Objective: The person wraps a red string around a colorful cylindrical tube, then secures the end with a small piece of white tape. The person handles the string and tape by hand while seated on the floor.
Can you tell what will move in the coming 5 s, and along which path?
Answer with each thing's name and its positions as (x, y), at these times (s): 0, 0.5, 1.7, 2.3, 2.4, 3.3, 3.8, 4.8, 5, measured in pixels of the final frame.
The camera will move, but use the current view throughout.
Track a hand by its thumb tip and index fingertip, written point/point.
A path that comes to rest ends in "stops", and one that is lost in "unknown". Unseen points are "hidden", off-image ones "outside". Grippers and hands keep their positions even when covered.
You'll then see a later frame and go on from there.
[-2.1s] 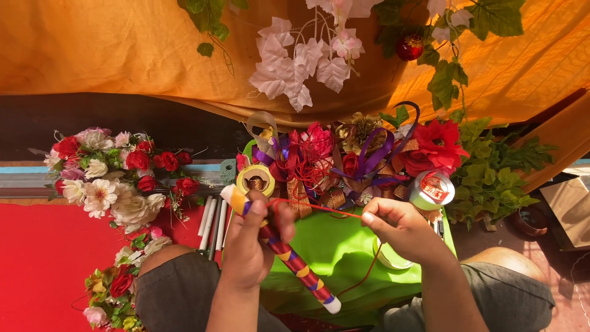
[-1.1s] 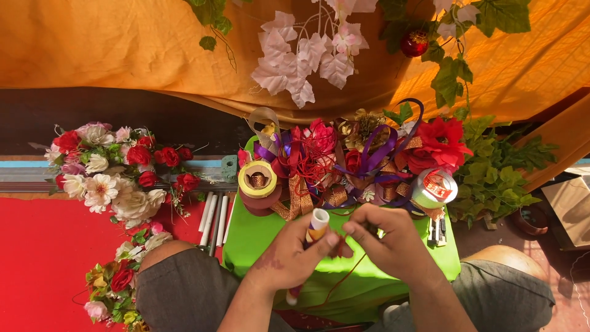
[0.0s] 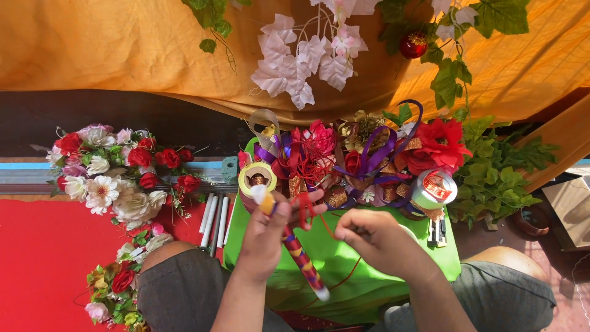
ribbon-wrapped colorful tube: (291, 243) (306, 261) (307, 278) (294, 247) (302, 275) (307, 273) (303, 263) (302, 249) (308, 279)
red string: (306, 208) (329, 230) (339, 249) (327, 226) (342, 261) (339, 241) (329, 224) (332, 221) (344, 267)
left hand: (287, 203)/(288, 212) (310, 226)/(306, 238) (316, 248)/(314, 252) (319, 233)/(336, 219) (330, 255)/(316, 265) (312, 242)/(308, 248) (302, 229)/(299, 237) (325, 227)/(344, 217) (321, 257)/(313, 261)
right hand: (336, 232)/(340, 240) (349, 228)/(346, 237) (348, 226)/(354, 235) (344, 254)/(351, 263) (356, 234)/(361, 243) (351, 229)/(348, 238) (341, 238)/(344, 243) (343, 257)/(349, 265) (348, 227)/(351, 234)

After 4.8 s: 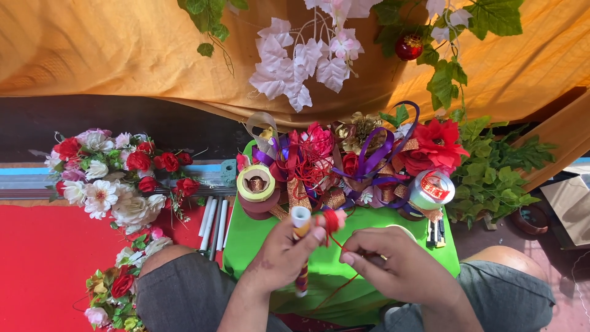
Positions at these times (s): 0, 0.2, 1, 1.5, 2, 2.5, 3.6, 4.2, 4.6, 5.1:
ribbon-wrapped colorful tube: (301, 251) (306, 280) (308, 277) (314, 276) (312, 279) (311, 282) (312, 272) (313, 259) (317, 264) (316, 264)
red string: (330, 222) (342, 268) (344, 259) (348, 263) (348, 265) (348, 269) (343, 256) (339, 231) (344, 229) (337, 233)
left hand: (324, 228)/(343, 218) (319, 258)/(312, 262) (327, 254)/(318, 259) (333, 256)/(327, 262) (329, 257)/(320, 262) (333, 265)/(324, 269) (335, 253)/(326, 258) (332, 232)/(321, 247) (334, 237)/(325, 250) (339, 241)/(324, 251)
right hand: (342, 257)/(348, 265) (346, 228)/(349, 234) (355, 236)/(358, 244) (355, 231)/(358, 237) (352, 236)/(360, 241) (352, 235)/(355, 241) (349, 243)/(353, 249) (325, 250)/(318, 219) (341, 237)/(327, 219) (341, 238)/(327, 224)

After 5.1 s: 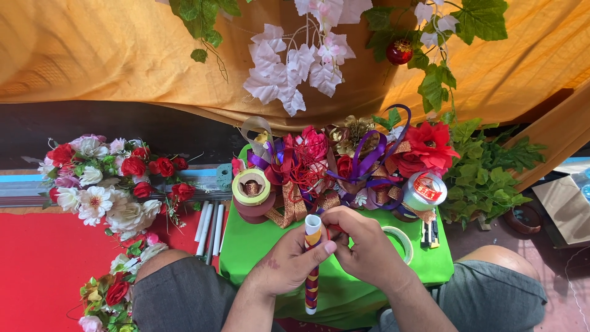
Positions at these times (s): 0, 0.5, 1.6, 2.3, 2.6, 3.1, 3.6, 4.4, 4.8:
ribbon-wrapped colorful tube: (312, 266) (306, 267) (295, 266) (291, 262) (290, 262) (266, 241) (246, 241) (297, 256) (292, 253)
red string: (332, 234) (340, 239) (335, 245) (334, 239) (335, 237) (346, 230) (340, 233) (343, 246) (346, 247)
left hand: (334, 243)/(320, 253) (327, 248)/(314, 258) (319, 246)/(312, 252) (317, 237)/(312, 244) (316, 238)/(312, 241) (269, 209)/(286, 222) (240, 211)/(237, 219) (306, 233)/(322, 222) (326, 233)/(328, 217)
right hand: (336, 239)/(322, 226) (324, 252)/(321, 235) (323, 257)/(330, 239) (325, 246)/(324, 239) (334, 246)/(323, 235) (332, 240)/(334, 226) (333, 245)/(336, 233) (340, 233)/(341, 233) (343, 236)/(346, 231)

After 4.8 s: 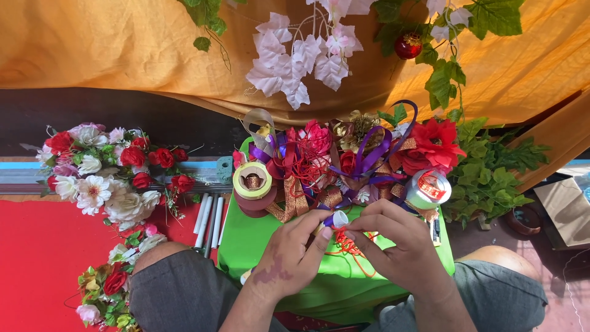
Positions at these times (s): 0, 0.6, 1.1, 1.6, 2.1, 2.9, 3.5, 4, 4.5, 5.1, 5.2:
ribbon-wrapped colorful tube: (293, 249) (283, 245) (281, 243) (275, 236) (277, 235) (275, 234) (268, 234) stops
left hand: (329, 230)/(331, 213) (335, 231)/(332, 218) (335, 234)/(329, 220) (331, 232)/(328, 217) (334, 234)/(336, 217) (329, 232)/(332, 215) (328, 231)/(328, 217) (333, 238)/(329, 221) (328, 236)/(326, 223) (332, 248)/(334, 235) (332, 247)/(334, 236)
right hand: (347, 234)/(350, 229) (343, 236)/(347, 230) (342, 233)/(347, 232) (342, 236)/(344, 230) (345, 234)/(348, 232) (338, 233)/(342, 231) (344, 232)/(344, 233) stops

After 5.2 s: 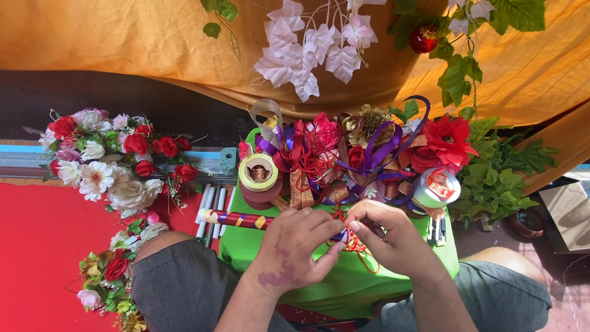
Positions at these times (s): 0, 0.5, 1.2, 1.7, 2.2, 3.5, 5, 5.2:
left hand: (339, 242)/(341, 230) (335, 232)/(336, 223) (341, 231)/(339, 223) (343, 237)/(345, 229) (340, 228)/(340, 220) (345, 233)/(343, 222) (350, 239)/(351, 225) (345, 230)/(344, 218)
right hand: (350, 222)/(350, 231) (341, 235)/(341, 243) (352, 224)/(355, 228) (355, 215)/(355, 224) (345, 233)/(347, 242) (346, 226)/(344, 232) (353, 223)/(348, 233) (346, 235)/(362, 250)

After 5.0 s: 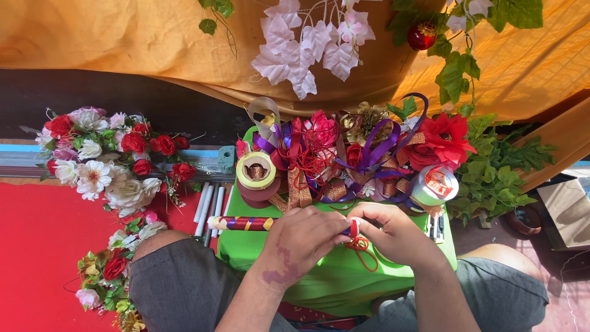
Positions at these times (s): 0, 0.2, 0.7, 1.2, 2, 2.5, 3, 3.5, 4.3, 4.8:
ribbon-wrapped colorful tube: (281, 225) (276, 224) (276, 227) (279, 230) (278, 235) (274, 232) (268, 234) (278, 232) (299, 239) (296, 241)
left hand: (348, 238)/(348, 223) (342, 228)/(341, 217) (344, 232)/(335, 229) (348, 243)/(342, 224) (339, 227)/(334, 216) (331, 223)/(335, 206) (330, 235)/(332, 230) (337, 243)/(345, 226) (336, 218)/(338, 203) (336, 217)/(342, 202)
right hand: (351, 221)/(346, 231) (344, 233)/(360, 248) (351, 227)/(347, 237) (352, 218)/(354, 224) (344, 238)/(345, 242) (345, 235)/(347, 240) (344, 228)/(349, 229) (348, 223)/(344, 228) (346, 218)/(354, 208) (349, 221)/(358, 216)

